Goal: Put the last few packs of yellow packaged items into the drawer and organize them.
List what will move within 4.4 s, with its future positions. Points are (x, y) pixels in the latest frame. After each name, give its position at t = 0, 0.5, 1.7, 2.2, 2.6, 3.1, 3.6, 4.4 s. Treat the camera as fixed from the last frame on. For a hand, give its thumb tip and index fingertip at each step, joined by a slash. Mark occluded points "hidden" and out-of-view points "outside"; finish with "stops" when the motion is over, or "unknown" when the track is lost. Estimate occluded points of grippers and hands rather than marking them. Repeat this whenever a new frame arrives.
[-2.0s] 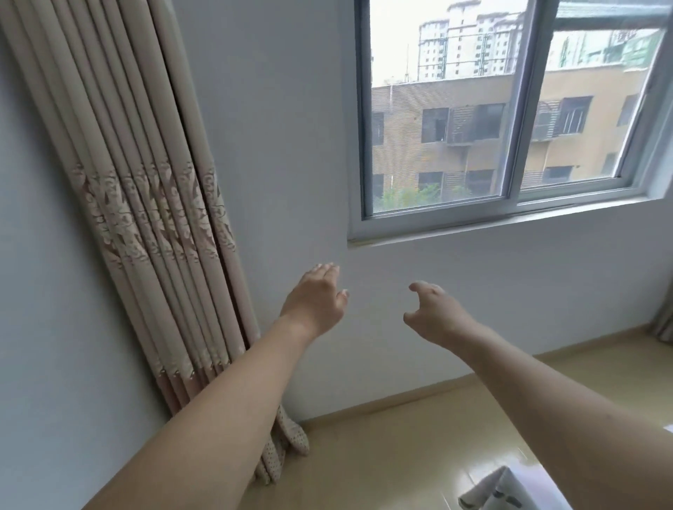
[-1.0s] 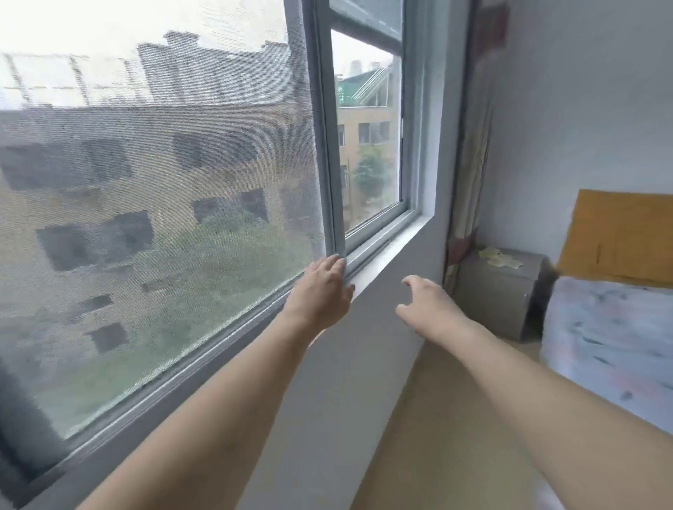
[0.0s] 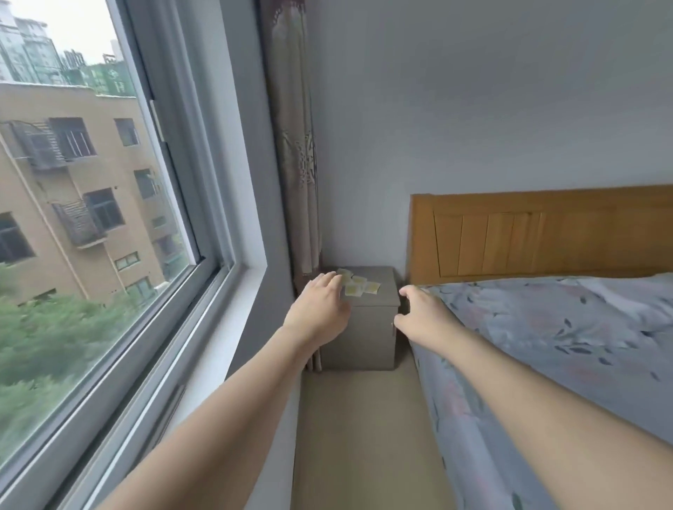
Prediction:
yellow packet with white border: hidden (344, 233) (345, 278) (341, 282) (340, 285) (356, 244) (430, 202) outside
yellow packet with white border: hidden (341, 242) (351, 294) (351, 294) (351, 296) (371, 250) (447, 202) outside
left hand: (344, 296)/(344, 279) (335, 219)/(331, 221) (345, 278)/(338, 273) (342, 283)/(336, 279) (339, 284)/(336, 281) (352, 243)/(352, 244) (425, 199)/(427, 199) outside
right hand: (402, 312)/(402, 287) (380, 226)/(385, 217) (353, 285)/(365, 286) (350, 286)/(362, 285) (355, 287)/(360, 290) (374, 243)/(374, 244) (459, 202)/(455, 205) outside

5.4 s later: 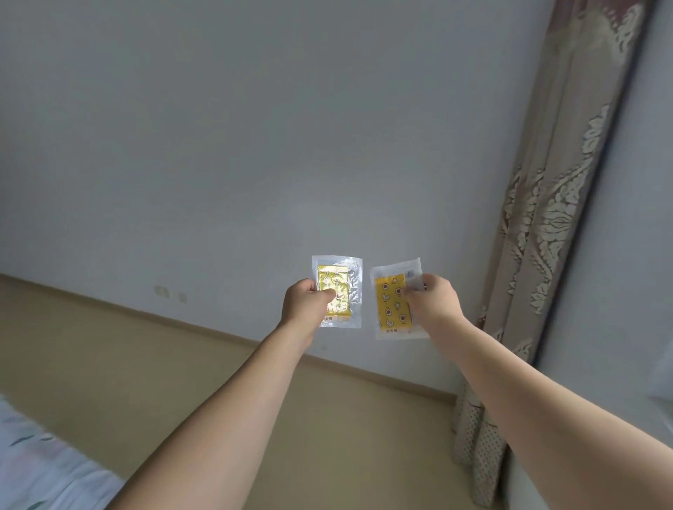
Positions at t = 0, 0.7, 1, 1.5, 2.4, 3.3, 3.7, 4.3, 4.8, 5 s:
yellow packet with white border: (336, 291) (278, 244) (216, 243) (132, 226) (10, 219) outside outside outside outside hidden
yellow packet with white border: (396, 301) (317, 244) (256, 242) (176, 225) (58, 217) outside outside outside outside outside
left hand: (332, 294)/(313, 296) (288, 224)/(288, 223) (227, 224)/(227, 223) (146, 204)/(144, 200) (26, 198)/(25, 196) outside outside outside outside unknown
right hand: (411, 287)/(405, 287) (329, 221)/(327, 223) (266, 219)/(263, 221) (185, 202)/(182, 203) (67, 195)/(63, 194) outside outside outside outside outside

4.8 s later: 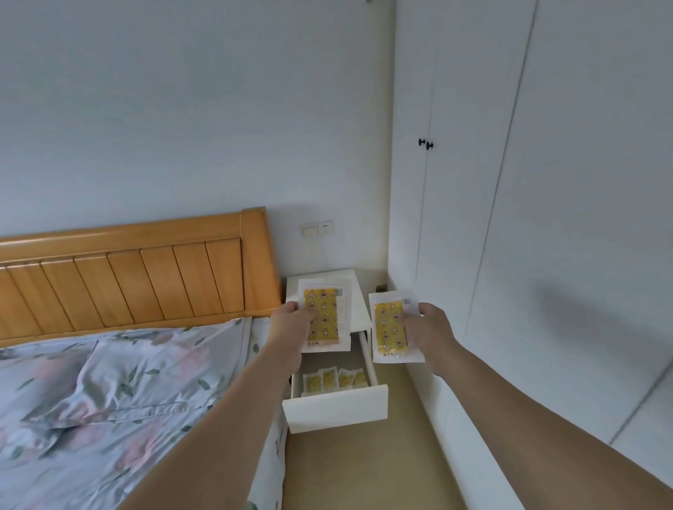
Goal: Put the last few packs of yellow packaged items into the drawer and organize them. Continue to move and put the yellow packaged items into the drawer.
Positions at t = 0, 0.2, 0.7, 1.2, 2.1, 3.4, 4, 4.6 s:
yellow packet with white border: (323, 315) (316, 289) (322, 320) (331, 372) (328, 389) (326, 297) hidden hidden
yellow packet with white border: (393, 327) (375, 302) (363, 322) (356, 369) (361, 384) (347, 293) hidden hidden
left hand: (315, 309)/(314, 305) (309, 279)/(307, 276) (313, 303)/(315, 303) (325, 363)/(325, 361) (331, 370)/(333, 372) (234, 232)/(220, 222) unknown
right hand: (403, 311)/(402, 306) (381, 286)/(378, 283) (365, 304)/(363, 289) (356, 358)/(353, 349) (356, 369)/(357, 359) (268, 228)/(264, 223) outside unknown

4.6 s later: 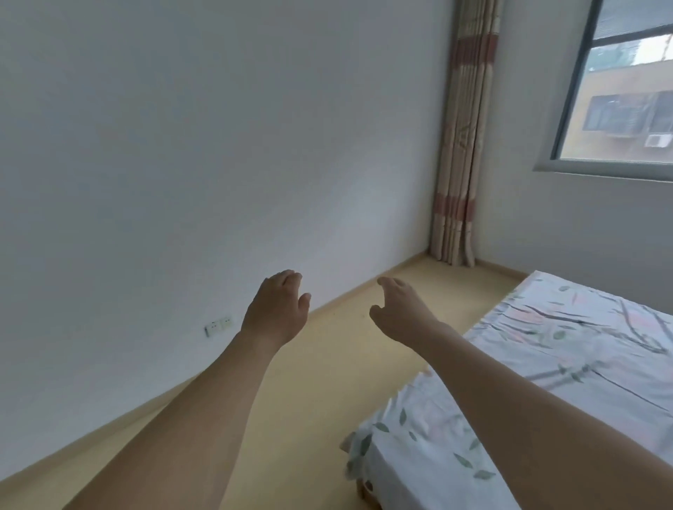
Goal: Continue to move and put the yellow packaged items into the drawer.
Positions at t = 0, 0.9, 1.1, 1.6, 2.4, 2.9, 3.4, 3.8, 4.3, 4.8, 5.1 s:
left hand: (304, 292)/(297, 275) (267, 199)/(265, 192) (282, 195)/(282, 189) (327, 172)/(329, 166) (408, 158)/(411, 153) (454, 150)/(458, 146) (524, 147)/(529, 143) (575, 148)/(583, 144) (656, 151)/(668, 148) outside outside
right hand: (380, 305)/(382, 282) (298, 208)/(301, 200) (308, 203)/(311, 197) (343, 181)/(347, 177) (418, 167)/(424, 163) (464, 158)/(471, 155) (533, 155)/(541, 152) (581, 156)/(592, 154) (658, 158)/(672, 156) outside outside

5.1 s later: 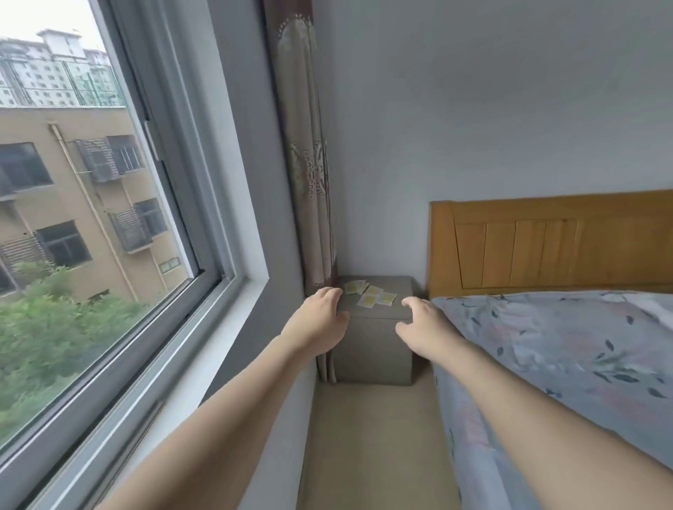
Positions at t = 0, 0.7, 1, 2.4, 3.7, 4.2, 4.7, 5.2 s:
yellow packet with crumpled white border: (368, 300) (368, 300) (368, 300) (383, 237) outside hidden hidden hidden
yellow packet with wide white border: (386, 299) (386, 299) (386, 299) (403, 237) outside hidden hidden hidden
left hand: (343, 308)/(340, 291) (361, 229)/(358, 224) (363, 231)/(357, 230) (382, 235)/(382, 234) outside unknown
right hand: (402, 319)/(403, 297) (395, 239)/(401, 233) (395, 239)/(397, 241) (408, 237)/(407, 237) outside unknown

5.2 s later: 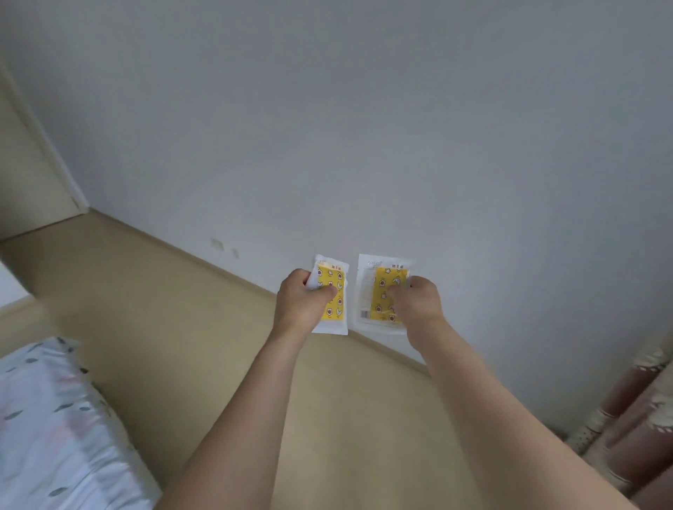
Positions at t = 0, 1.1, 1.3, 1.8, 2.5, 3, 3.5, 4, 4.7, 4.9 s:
yellow packet with crumpled white border: (330, 294) (163, 187) (148, 174) (75, 179) outside outside outside outside outside outside
yellow packet with wide white border: (385, 294) (199, 189) (178, 174) (104, 173) outside outside outside outside outside outside
left hand: (331, 286)/(323, 288) (163, 183)/(156, 183) (147, 170)/(139, 170) (73, 175)/(64, 177) outside outside outside outside outside outside
right hand: (396, 294)/(394, 291) (203, 187)/(199, 187) (182, 172)/(176, 171) (107, 170)/(101, 170) outside outside outside outside outside outside

